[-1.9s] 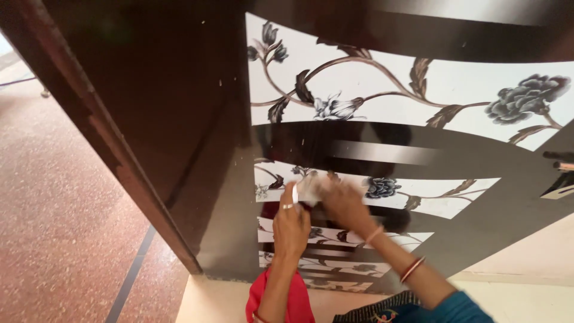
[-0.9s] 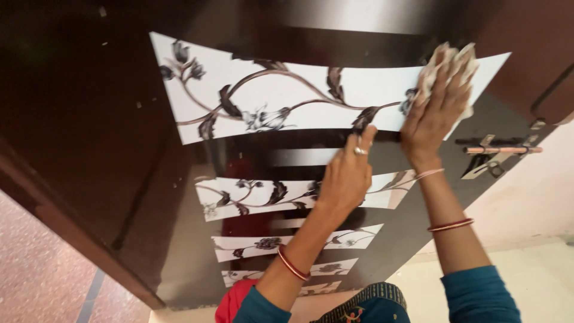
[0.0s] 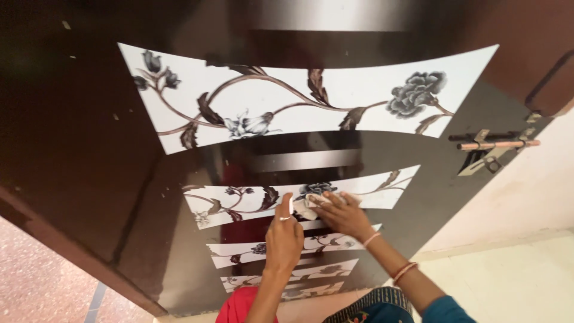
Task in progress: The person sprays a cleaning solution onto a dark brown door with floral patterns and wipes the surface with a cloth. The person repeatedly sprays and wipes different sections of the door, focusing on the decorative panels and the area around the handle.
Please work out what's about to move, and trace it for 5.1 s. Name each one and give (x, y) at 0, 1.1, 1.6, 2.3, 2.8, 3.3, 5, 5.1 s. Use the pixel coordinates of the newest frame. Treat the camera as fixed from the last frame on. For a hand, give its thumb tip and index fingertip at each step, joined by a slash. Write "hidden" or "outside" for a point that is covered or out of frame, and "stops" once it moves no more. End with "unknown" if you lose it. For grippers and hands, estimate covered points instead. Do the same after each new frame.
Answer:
small clear spray bottle with white nozzle: (291, 215) (190, 223) (178, 238) (153, 256) (160, 258) (75, 202) (118, 178) (117, 182)
off-white cleaning cloth: (321, 204) (190, 119) (230, 165) (178, 208) (141, 207) (25, 66) outside outside
left hand: (298, 221)/(291, 191) (201, 224)/(171, 199) (189, 243)/(161, 217) (164, 257)/(136, 238) (169, 262)/(144, 245) (92, 203)/(44, 185) (134, 176)/(82, 144) (135, 181)/(77, 147)
right hand: (324, 208)/(315, 196) (204, 139)/(187, 118) (233, 180)/(212, 165) (198, 209)/(165, 205) (164, 211)/(125, 207) (52, 109)/(0, 77) outside (72, 47)/outside

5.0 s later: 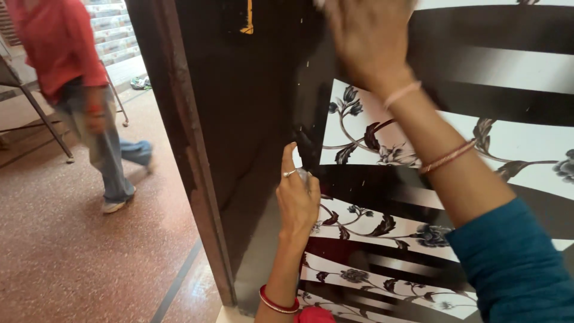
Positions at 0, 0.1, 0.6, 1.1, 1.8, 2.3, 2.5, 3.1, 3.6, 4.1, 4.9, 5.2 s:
small clear spray bottle with white nozzle: (300, 172) (301, 175) (343, 166) (371, 151) (424, 166) (445, 164) (442, 171) (519, 170) (566, 121) hidden hidden (561, 182)
off-white cleaning cloth: (363, 4) (334, 54) (377, 81) outside (445, 108) (482, 86) (501, 75) (573, 19) outside outside outside outside
left hand: (309, 175)/(289, 144) (311, 177)/(289, 144) (350, 169)/(335, 131) (380, 156)/(365, 113) (428, 175)/(423, 127) (449, 171)/(447, 126) (449, 180)/(444, 133) (521, 173)/(534, 128) (553, 137)/outside outside outside (564, 191)/outside
right hand: (331, 12)/outside (318, 84)/(314, 49) (367, 108)/(357, 76) outside (426, 136)/(422, 104) outside (464, 109)/(481, 66) (530, 59)/(552, 7) outside outside outside outside

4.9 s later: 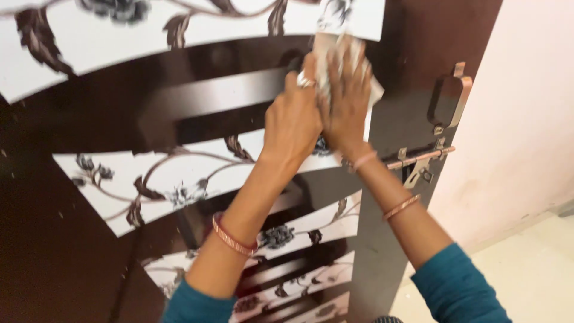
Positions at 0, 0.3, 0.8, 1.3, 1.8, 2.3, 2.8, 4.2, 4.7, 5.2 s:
small clear spray bottle with white nozzle: hidden (285, 161) (279, 183) (302, 178) (299, 188) (306, 178) hidden hidden hidden (330, 158)
off-white cleaning cloth: (345, 72) (307, 91) (294, 101) (338, 101) (380, 102) (414, 118) (455, 28) hidden (422, 46) (409, 102)
left hand: (314, 97)/(309, 51) (291, 166)/(276, 127) (288, 187)/(270, 155) (309, 183)/(290, 147) (306, 192)/(288, 155) (311, 183)/(299, 147) (346, 121)/(342, 75) (355, 120)/(351, 78) (356, 127)/(350, 86) (332, 171)/(325, 134)
right hand: (319, 93)/(333, 57) (293, 116)/(292, 82) (284, 132)/(287, 102) (365, 37)/(373, 26) (354, 112)/(377, 94) (403, 109)/(427, 103) (437, 35)/(462, 13) unknown

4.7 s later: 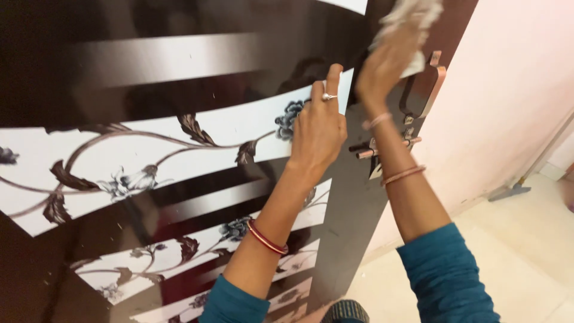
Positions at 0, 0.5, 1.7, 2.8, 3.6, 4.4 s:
small clear spray bottle with white nozzle: hidden (306, 149) (275, 220) (206, 266) (147, 308) (190, 290)
off-white cleaning cloth: (408, 29) (389, 91) (362, 177) (211, 117) (159, 103) (212, 275)
left hand: (336, 114)/(333, 66) (308, 163)/(301, 121) (283, 226)/(268, 195) (217, 264)/(191, 239) (160, 302)/(122, 279) (209, 276)/(187, 261)
right hand: (387, 41)/(409, 20) (366, 95)/(389, 83) (348, 179)/(366, 170) (202, 147)/(203, 114) (116, 119)/(123, 84) (212, 281)/(204, 248)

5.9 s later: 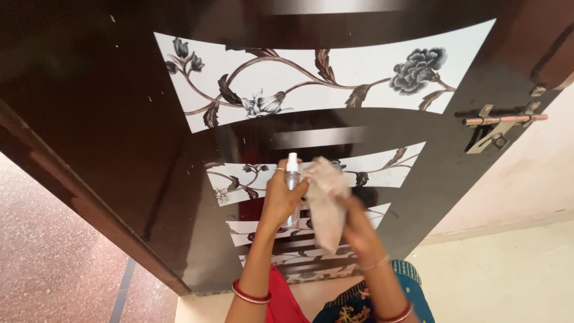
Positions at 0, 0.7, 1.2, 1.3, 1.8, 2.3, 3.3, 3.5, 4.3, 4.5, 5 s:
small clear spray bottle with white nozzle: (292, 184) (258, 181) (243, 183) (235, 184) (199, 172) (206, 182) (169, 189) (170, 192) (166, 194) (167, 203) (171, 209)
off-white cleaning cloth: (326, 199) (315, 130) (276, 155) (287, 181) (218, 91) (211, 75) (127, 8) (152, 102) (102, 79) (84, 71) (97, 83)
left hand: (309, 183)/(300, 165) (274, 174)/(248, 149) (256, 176)/(234, 155) (252, 178)/(219, 155) (209, 160)/(185, 139) (215, 176)/(197, 158) (178, 180)/(155, 165) (178, 182)/(157, 168) (174, 182)/(147, 169) (176, 194)/(154, 180) (178, 201)/(155, 189)
right hand: (342, 191)/(333, 186) (315, 137)/(289, 133) (285, 159)/(265, 154) (290, 181)/(268, 178) (218, 113)/(194, 89) (224, 83)/(198, 71) (135, 65)/(99, 26) (163, 128)/(132, 106) unknown

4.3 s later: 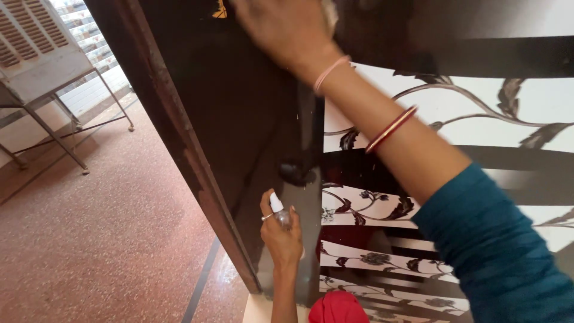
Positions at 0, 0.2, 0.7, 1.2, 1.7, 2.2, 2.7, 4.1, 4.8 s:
small clear spray bottle with white nozzle: (283, 218) (278, 226) (276, 231) (261, 251) (286, 242) (272, 269) (304, 267) (335, 259) (342, 248)
off-white cleaning cloth: (262, 106) (253, 99) (252, 108) (243, 203) (361, 175) (283, 212) (318, 221) (457, 213) (326, 194)
left hand: (290, 208)/(271, 190) (286, 218)/(271, 201) (284, 225)/(267, 208) (268, 244)/(248, 231) (292, 236)/(277, 219) (281, 258)/(260, 247) (311, 256)/(291, 241) (345, 254)/(327, 234) (350, 244)/(336, 220)

